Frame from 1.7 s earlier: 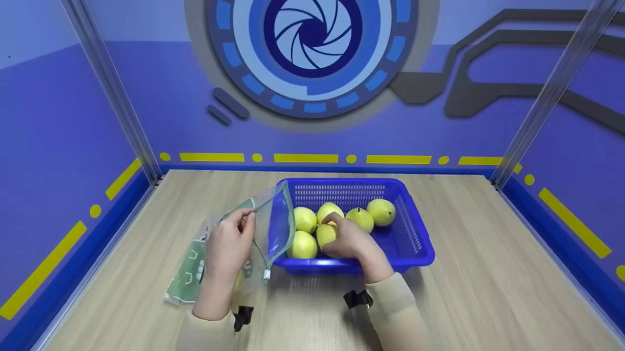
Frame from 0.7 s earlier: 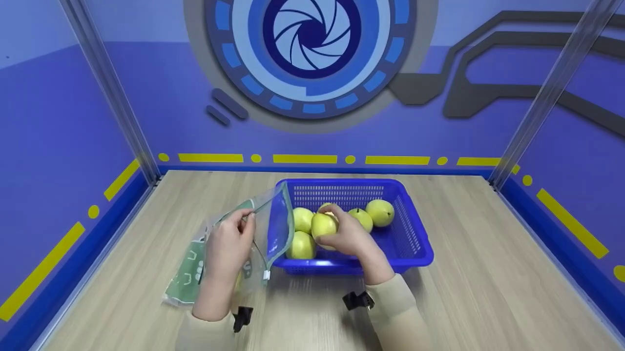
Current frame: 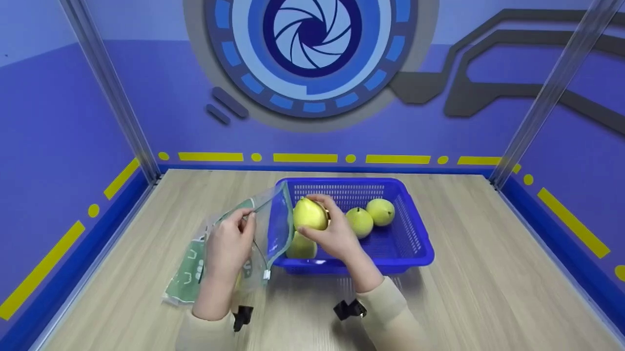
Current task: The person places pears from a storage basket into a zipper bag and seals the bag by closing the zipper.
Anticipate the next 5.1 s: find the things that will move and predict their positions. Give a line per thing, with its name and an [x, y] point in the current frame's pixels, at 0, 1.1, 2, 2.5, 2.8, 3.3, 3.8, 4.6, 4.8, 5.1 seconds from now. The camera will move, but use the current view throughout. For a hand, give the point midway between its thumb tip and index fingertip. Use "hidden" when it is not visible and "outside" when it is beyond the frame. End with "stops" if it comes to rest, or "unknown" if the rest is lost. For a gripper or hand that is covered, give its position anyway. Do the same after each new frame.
yellow-green pear: [310, 216] [273, 235] hidden hidden hidden hidden hidden hidden hidden hidden
right hand: [307, 216] [269, 233] [267, 240] [270, 238] [273, 235] [283, 229] [297, 219] [296, 240] [296, 245] [296, 245]

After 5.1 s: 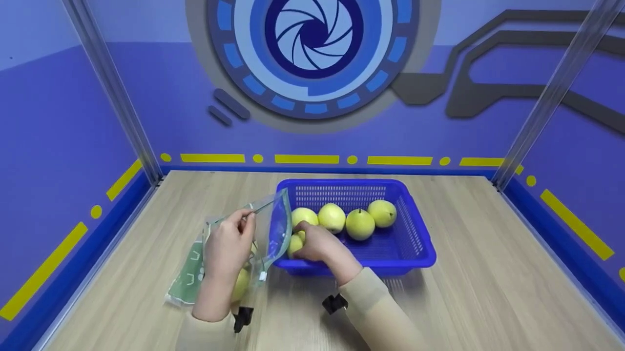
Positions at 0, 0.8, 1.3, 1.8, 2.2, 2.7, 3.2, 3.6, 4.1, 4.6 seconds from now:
yellow-green pear: [299, 245] [298, 245] [301, 243] [304, 240] [306, 234] [306, 226] [303, 222] [294, 222] [276, 230] [257, 248]
right hand: [298, 247] [299, 247] [302, 246] [304, 242] [305, 235] [306, 227] [303, 222] [294, 221] [275, 229] [271, 232]

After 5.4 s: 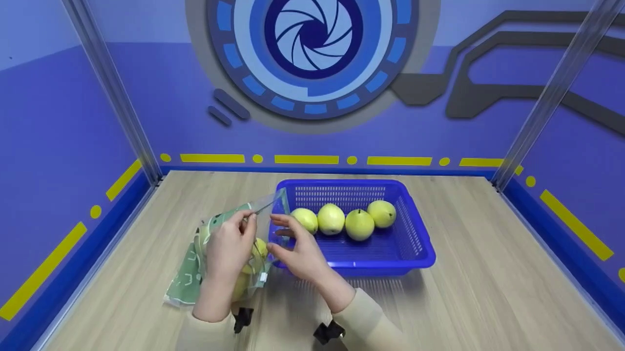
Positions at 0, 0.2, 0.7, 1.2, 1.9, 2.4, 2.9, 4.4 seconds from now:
right hand: [273, 232] [278, 228] [287, 222] [300, 215] [322, 200] [336, 183] [350, 176] unknown

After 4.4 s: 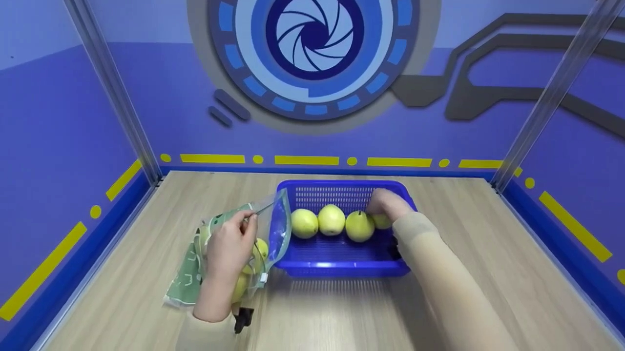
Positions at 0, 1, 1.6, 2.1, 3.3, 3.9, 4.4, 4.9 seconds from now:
yellow-green pear: hidden [379, 216] [376, 208] [369, 201] [329, 205] [298, 218] [276, 228] [262, 230]

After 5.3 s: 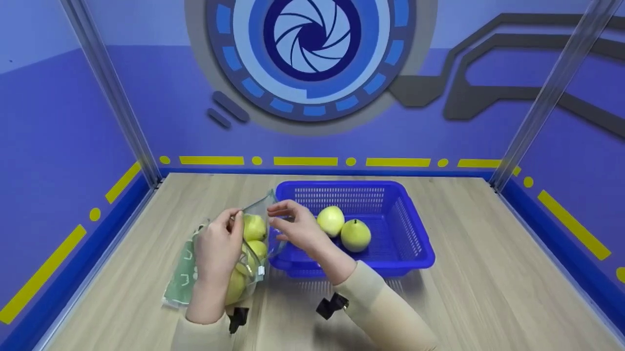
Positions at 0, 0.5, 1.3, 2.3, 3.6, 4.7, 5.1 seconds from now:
clear zipper bag with green print: [225, 253] [226, 253] [225, 223] [217, 225] [222, 254] stops
left hand: [245, 217] [245, 218] [195, 169] [209, 166] [260, 204] stops
right hand: [273, 218] [286, 232] [263, 181] [272, 206] [305, 228] [346, 219] [347, 230]

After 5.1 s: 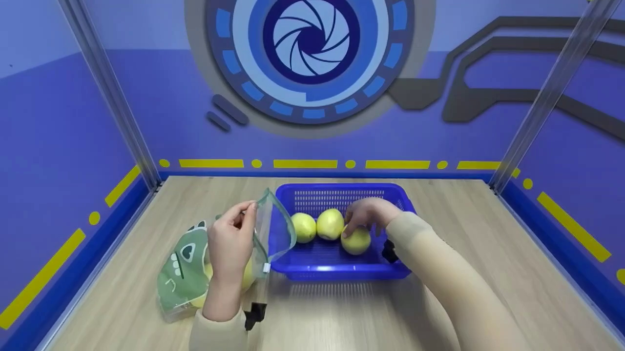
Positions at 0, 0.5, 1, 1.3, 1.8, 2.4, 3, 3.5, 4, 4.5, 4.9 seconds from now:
yellow-green pear with stem: [355, 239] [356, 238] [359, 229] [354, 220] [340, 210] [321, 209] [293, 217] [281, 220] [275, 233] [255, 242] [255, 242]
right hand: [347, 232] [348, 236] [352, 230] [348, 220] [335, 209] [318, 207] [292, 215] [280, 219] [270, 234] [269, 225] [279, 217]

